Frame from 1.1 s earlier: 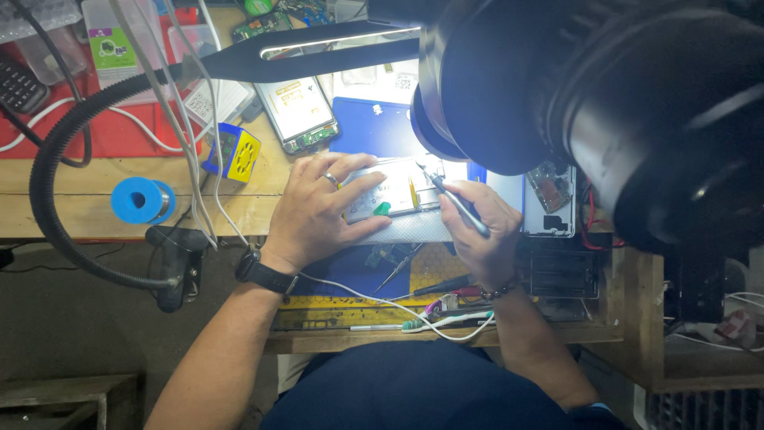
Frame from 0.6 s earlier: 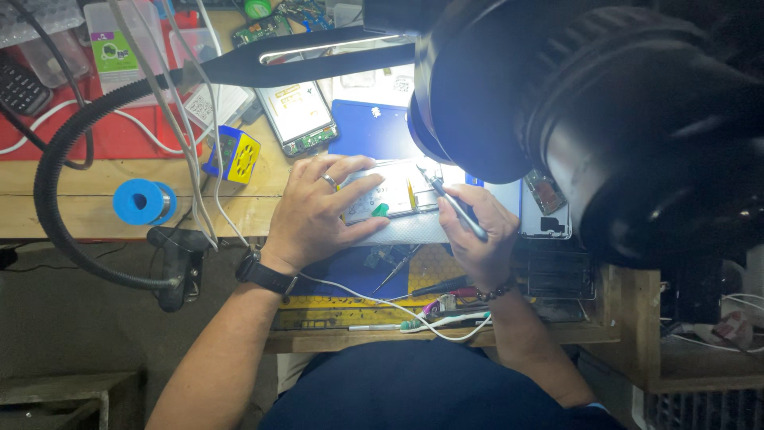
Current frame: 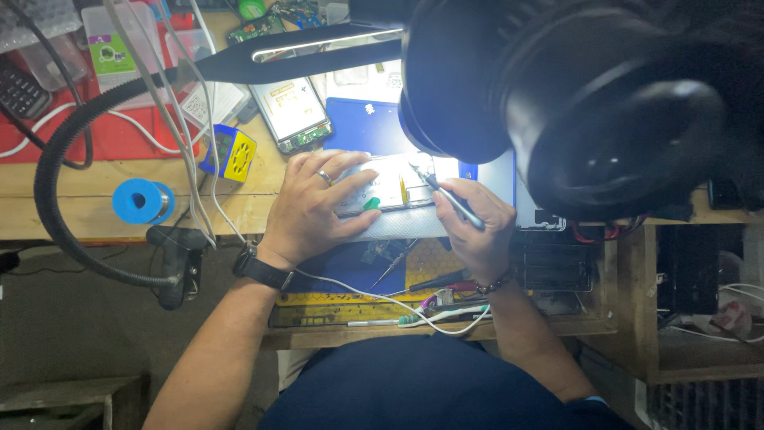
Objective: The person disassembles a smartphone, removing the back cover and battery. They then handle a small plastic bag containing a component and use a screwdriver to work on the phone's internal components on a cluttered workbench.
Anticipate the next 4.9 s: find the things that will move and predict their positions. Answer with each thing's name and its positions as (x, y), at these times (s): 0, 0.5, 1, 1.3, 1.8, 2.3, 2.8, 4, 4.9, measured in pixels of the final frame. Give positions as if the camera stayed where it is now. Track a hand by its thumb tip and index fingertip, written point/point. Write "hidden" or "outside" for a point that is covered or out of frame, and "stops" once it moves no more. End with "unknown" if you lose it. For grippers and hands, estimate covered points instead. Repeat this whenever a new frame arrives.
left hand: (373, 213)/(372, 176) (373, 215)/(364, 186) (381, 214)/(379, 175) (396, 212)/(390, 174) (398, 213)/(391, 174) (396, 215)/(394, 177) (395, 212)/(394, 175) (397, 214)/(396, 176) (403, 212)/(398, 176)
right hand: (435, 196)/(439, 183) (437, 199)/(441, 184) (442, 199)/(448, 185) (446, 198)/(450, 183) (445, 200)/(449, 183) (448, 203)/(452, 184) stops

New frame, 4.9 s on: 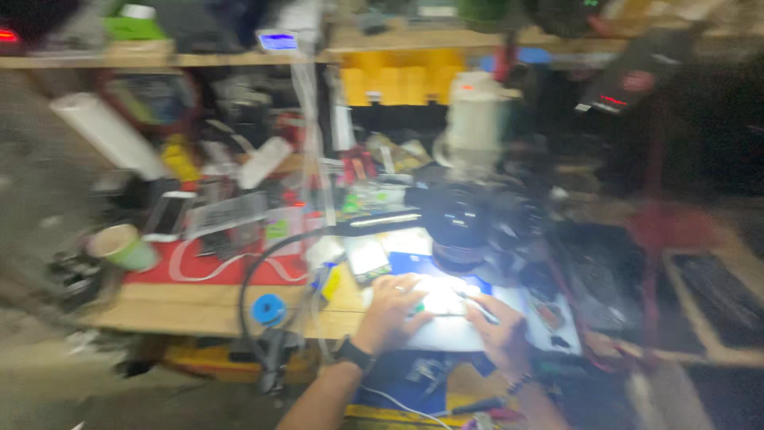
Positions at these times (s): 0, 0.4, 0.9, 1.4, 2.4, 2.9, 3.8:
slim silver precision hand tool: (480, 308) (476, 296) (485, 291) stops
left hand: (433, 315)/(430, 290) (436, 306)/(433, 277) (446, 298)/(443, 276) stops
right hand: (470, 313)/(473, 301) (457, 299)/(455, 289) (475, 289)/(478, 280) (474, 290)/(478, 279) (476, 283)/(476, 277) (476, 286)/(477, 278) (477, 290)/(479, 280)

